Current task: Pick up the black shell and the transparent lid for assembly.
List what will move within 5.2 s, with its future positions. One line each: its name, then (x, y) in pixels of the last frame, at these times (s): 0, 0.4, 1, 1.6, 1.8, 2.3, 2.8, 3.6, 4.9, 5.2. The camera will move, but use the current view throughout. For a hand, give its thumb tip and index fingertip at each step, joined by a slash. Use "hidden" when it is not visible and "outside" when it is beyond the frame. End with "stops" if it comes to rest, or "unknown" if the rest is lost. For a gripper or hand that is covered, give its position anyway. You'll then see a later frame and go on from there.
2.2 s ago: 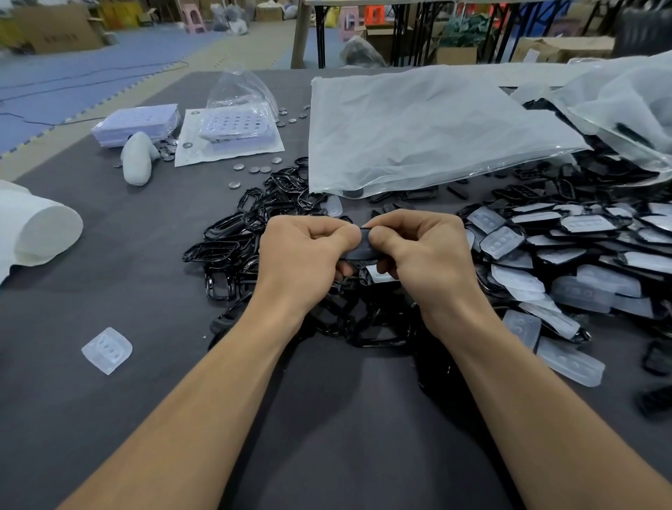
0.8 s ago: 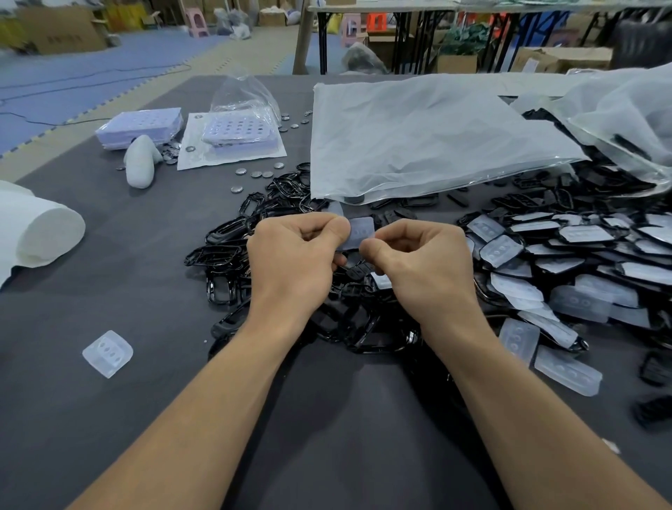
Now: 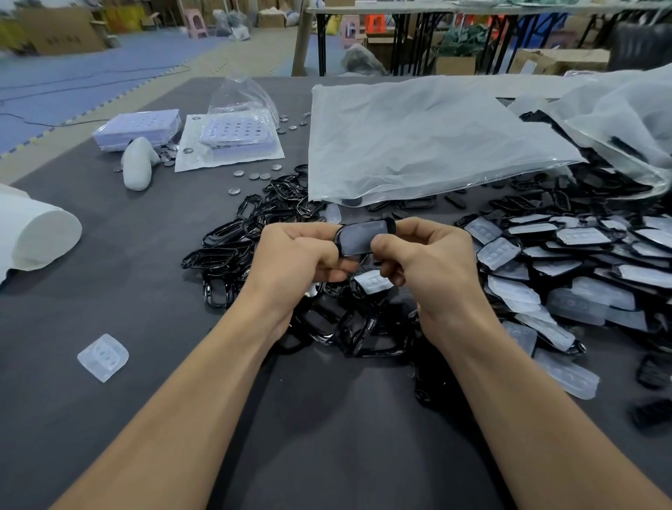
left hand: (331, 264)/(366, 241) (346, 250)/(367, 239) (347, 248)/(359, 254) (345, 250)/(359, 256) (339, 269)/(367, 253) (349, 248)/(360, 253) (350, 254)/(363, 263) (352, 243)/(361, 240) (356, 251)/(353, 231) (353, 249)/(352, 239)

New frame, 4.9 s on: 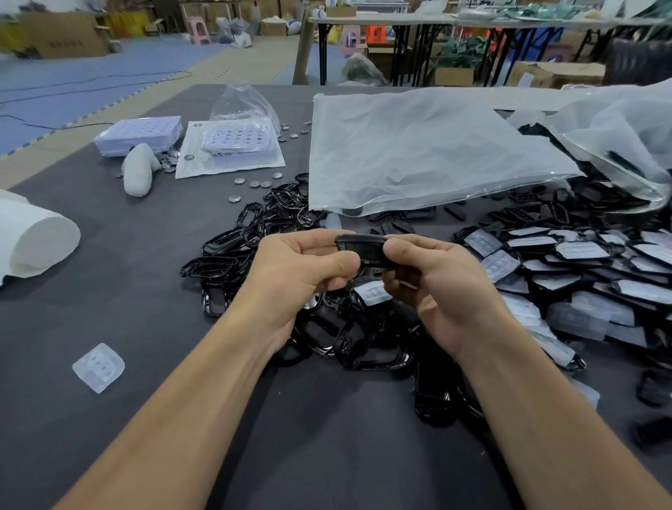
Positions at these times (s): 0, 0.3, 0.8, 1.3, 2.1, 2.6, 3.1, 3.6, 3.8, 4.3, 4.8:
black key shell with translucent lid: (366, 250) (365, 254) (369, 252) (379, 251) (364, 254) (359, 257) (360, 261) (362, 262) (362, 269) (359, 267) (385, 271)
left hand: (357, 262)/(355, 242) (354, 259)/(353, 250) (357, 266)/(358, 253) (347, 241)/(358, 240) (351, 267)/(353, 239) (342, 257)/(344, 248) (346, 259)/(346, 249) (350, 260)/(353, 252) (359, 258)/(360, 257) (356, 252)/(362, 244) (374, 262)/(383, 247)
right hand: (377, 247)/(378, 248) (375, 248)/(374, 253) (374, 253)/(376, 254) (367, 256)/(363, 239) (374, 257)/(374, 254) (366, 261)/(367, 256) (367, 257)/(366, 264) (372, 257)/(367, 259) (367, 262)/(364, 266) (364, 261)/(358, 268) (382, 295)/(373, 261)

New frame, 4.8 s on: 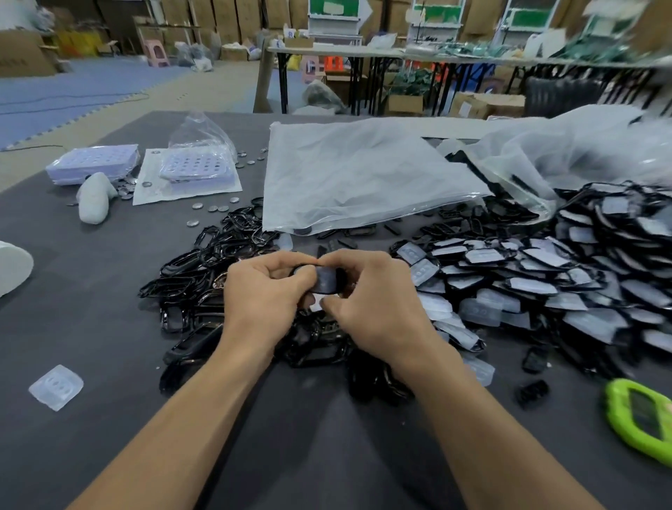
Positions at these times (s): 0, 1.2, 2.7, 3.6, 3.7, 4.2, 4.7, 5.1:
glossy black key shell frame: hidden hidden (310, 281) (322, 261) (321, 262) (317, 253) (330, 255) (327, 253)
small black button insert: hidden hidden (352, 254) (333, 264) (333, 266) (322, 256) stops
left hand: (314, 273)/(320, 260) (320, 275)/(328, 278) (298, 268)/(303, 262) (319, 261)/(314, 244) (318, 266)/(310, 241) (317, 258)/(312, 248) (320, 251)/(329, 260) (299, 235)/(326, 252)
right hand: (320, 300)/(311, 272) (433, 224)/(432, 224) (350, 255)/(347, 262) (342, 258)/(332, 267) (342, 259)/(331, 266) (329, 262)/(323, 260) (350, 248)/(328, 259) (354, 246)/(331, 259)

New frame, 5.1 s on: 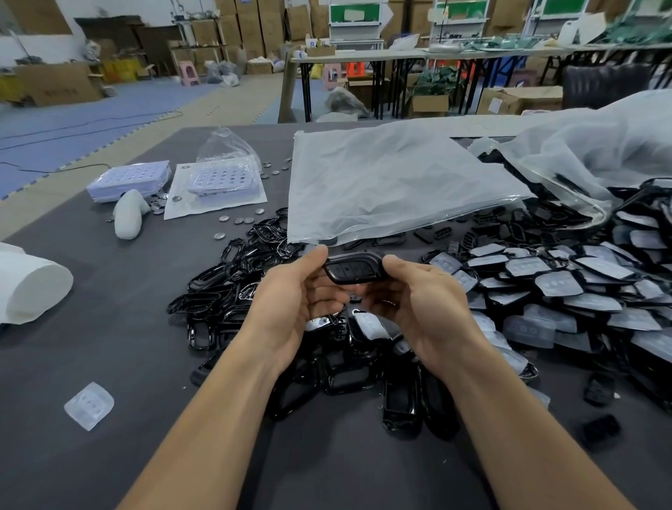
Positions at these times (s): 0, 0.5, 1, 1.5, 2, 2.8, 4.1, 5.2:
left hand: (325, 249)/(354, 267) (334, 245)/(360, 269) (344, 268)/(355, 260) (339, 277)/(352, 257) (338, 265)/(349, 245) (343, 259)/(351, 248) (350, 281)/(343, 248) (348, 275)/(348, 267)
right hand: (384, 259)/(360, 274) (386, 251)/(360, 263) (396, 251)/(364, 271) (380, 258)/(350, 276) (378, 272)/(367, 267) (387, 263)/(389, 257) (368, 272)/(359, 274) (365, 278)/(358, 270)

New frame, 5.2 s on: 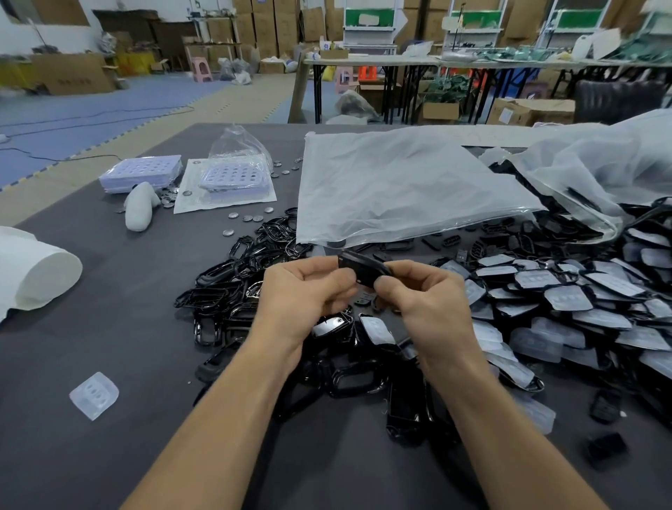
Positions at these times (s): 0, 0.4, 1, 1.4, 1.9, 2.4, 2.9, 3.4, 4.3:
glossy black key shell frame: (364, 270) (334, 279) (265, 262) (269, 267) (272, 268) (314, 289) (327, 293) (325, 288) (355, 291)
translucent lid: (318, 251) (318, 251) (318, 251) (310, 255) (326, 261) (348, 270) (351, 281) (354, 278) (351, 286)
left hand: (357, 279)/(357, 271) (336, 283)/(351, 275) (257, 265)/(262, 246) (269, 266)/(260, 243) (269, 269)/(262, 246) (317, 290)/(346, 262) (323, 296)/(342, 277) (323, 289)/(336, 274) (348, 289)/(366, 267)
right hand: (374, 282)/(368, 274) (352, 310)/(341, 282) (348, 272)/(329, 266) (328, 256)/(322, 260) (333, 256)/(326, 263) (369, 262)/(366, 267) (353, 275)/(349, 274) (358, 269)/(359, 270) (354, 267)/(359, 278)

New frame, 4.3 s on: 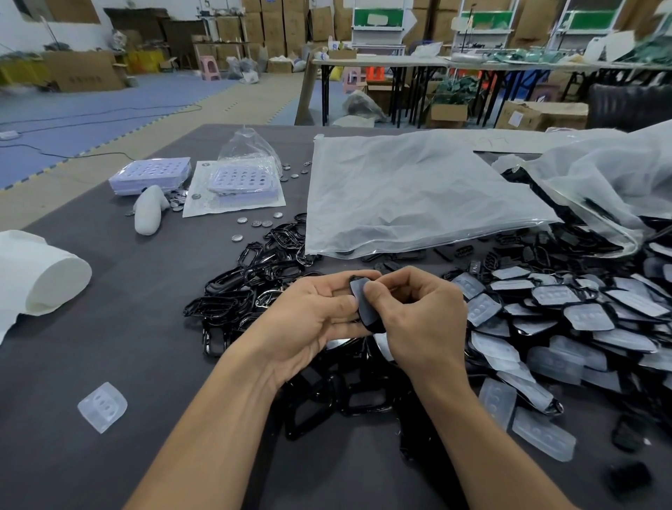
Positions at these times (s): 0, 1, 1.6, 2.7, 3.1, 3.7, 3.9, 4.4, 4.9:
glossy black key shell frame: (368, 305) (351, 295) (359, 290) (367, 290) (367, 294) (367, 298) (369, 293) stops
translucent lid: (364, 302) (350, 295) (358, 291) (362, 291) (365, 295) (367, 299) (367, 293) (372, 290) (372, 291)
left hand: (360, 303)/(379, 281) (347, 288)/(355, 281) (347, 293)/(356, 289) (350, 296)/(354, 296) (354, 291)/(355, 286) (362, 294)/(361, 284) (358, 291)/(359, 287) (353, 300)/(368, 299) (354, 298)/(352, 293)
right hand: (366, 281)/(372, 292) (360, 294)/(360, 289) (369, 291)/(364, 283) (369, 289)/(368, 278) (372, 290)/(366, 279) (375, 287)/(369, 290) (369, 288)/(365, 278) (377, 290)/(373, 275) (382, 297)/(369, 275)

